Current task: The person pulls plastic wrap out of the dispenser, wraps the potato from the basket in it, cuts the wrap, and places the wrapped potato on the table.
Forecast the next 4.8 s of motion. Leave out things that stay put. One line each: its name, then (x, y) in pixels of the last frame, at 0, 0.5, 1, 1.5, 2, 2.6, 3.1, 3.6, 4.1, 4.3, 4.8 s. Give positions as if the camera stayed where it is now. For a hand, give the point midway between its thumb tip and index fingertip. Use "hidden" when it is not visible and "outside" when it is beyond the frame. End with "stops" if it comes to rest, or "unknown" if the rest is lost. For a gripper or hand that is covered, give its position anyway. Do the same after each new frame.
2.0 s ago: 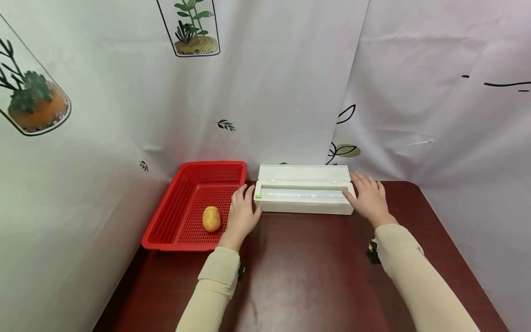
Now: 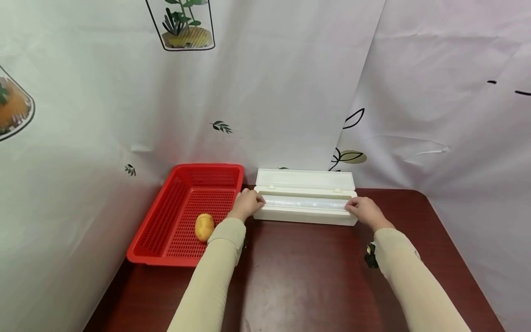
clear plastic wrap sheet: (304, 205) (306, 203) (305, 201) (304, 200) (304, 198) (306, 191) (307, 190) (307, 191) (307, 188) stops
left hand: (261, 206) (259, 201) (262, 196) (260, 192) (257, 187) (257, 178) (256, 177) (254, 182) (253, 176) (253, 175) (251, 171)
right hand: (345, 210) (347, 202) (346, 198) (343, 199) (345, 192) (349, 182) (352, 181) (358, 184) (360, 178) (361, 176) (366, 173)

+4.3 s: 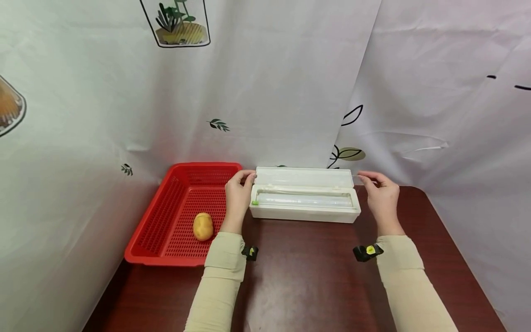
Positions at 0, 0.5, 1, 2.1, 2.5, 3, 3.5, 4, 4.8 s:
clear plastic wrap sheet: (306, 185) (306, 184) (308, 186) (314, 219) (313, 251) (306, 254) (307, 257) stops
left hand: (250, 173) (249, 170) (247, 171) (245, 232) (252, 288) (255, 298) (254, 303) (232, 276) unknown
right hand: (360, 173) (365, 171) (372, 171) (390, 225) (374, 287) (353, 301) (355, 304) (364, 296) (287, 212)

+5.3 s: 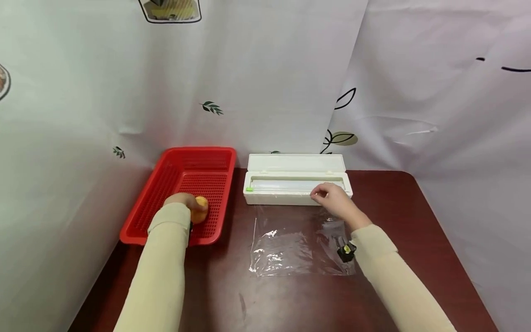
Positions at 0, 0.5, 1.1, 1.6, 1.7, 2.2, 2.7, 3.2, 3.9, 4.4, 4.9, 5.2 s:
yellow potato: (199, 208) (198, 206) (232, 174) (253, 182) (257, 184) (277, 189) (292, 203) (303, 223) stops
left hand: (191, 207) (194, 205) (227, 173) (248, 183) (252, 184) (273, 190) (290, 203) (296, 218) (293, 225) (290, 229) (288, 229) (285, 228)
right hand: (309, 198) (332, 207) (336, 217) (336, 219) (337, 219) (340, 219) (339, 222) (316, 224) (309, 230) stops

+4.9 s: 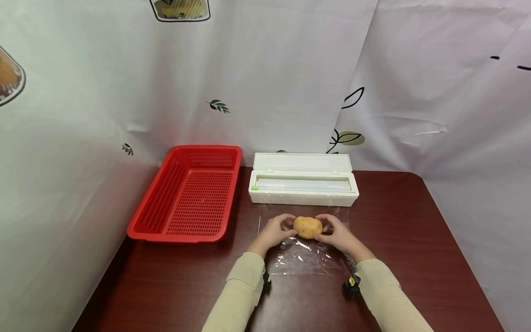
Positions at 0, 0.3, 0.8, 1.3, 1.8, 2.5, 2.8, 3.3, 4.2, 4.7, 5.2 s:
green slide cutter: (255, 187) (255, 187) (255, 187) (255, 187) (255, 187) (256, 188) (258, 187) (272, 187) (309, 189) (330, 190) hidden
left hand: (293, 228) (290, 227) (285, 227) (264, 206) (249, 190) stops
right hand: (313, 230) (313, 229) (313, 228) (312, 204) (258, 188) (257, 189) (259, 189) (271, 190) (311, 189) (329, 192) (326, 194)

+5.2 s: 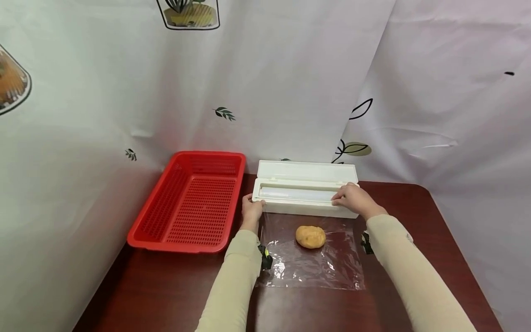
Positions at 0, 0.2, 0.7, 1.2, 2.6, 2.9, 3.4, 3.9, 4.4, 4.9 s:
clear plastic wrap sheet: (309, 252) (309, 252) (309, 252) (309, 252) (310, 250) (311, 245) (312, 236) (310, 234) stops
left hand: (253, 200) (252, 199) (252, 197) (250, 198) (258, 284) (260, 264) (262, 244) (264, 223) (265, 218) (268, 228)
right hand: (330, 205) (333, 205) (357, 204) (369, 224) (362, 277) (360, 263) (359, 261) (352, 240) (353, 233) (349, 239)

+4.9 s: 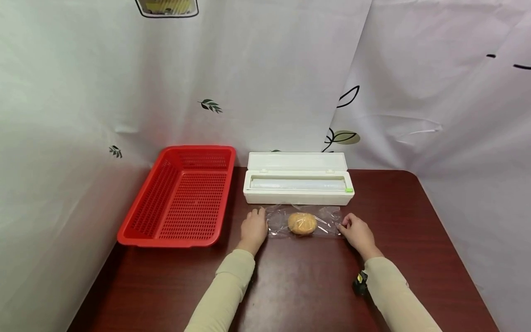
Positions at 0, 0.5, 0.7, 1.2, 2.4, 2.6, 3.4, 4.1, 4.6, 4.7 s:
clear plastic wrap sheet: (302, 221) (300, 223) (300, 224) (301, 230) (292, 227) (297, 228) stops
left hand: (260, 220) (255, 223) (254, 226) (247, 222) (265, 204) (264, 205) (264, 205) (263, 205) (265, 207) (269, 210)
right hand: (340, 228) (340, 231) (340, 236) (345, 234) (297, 214) (311, 216) (315, 212) (323, 216) (331, 221) (332, 221)

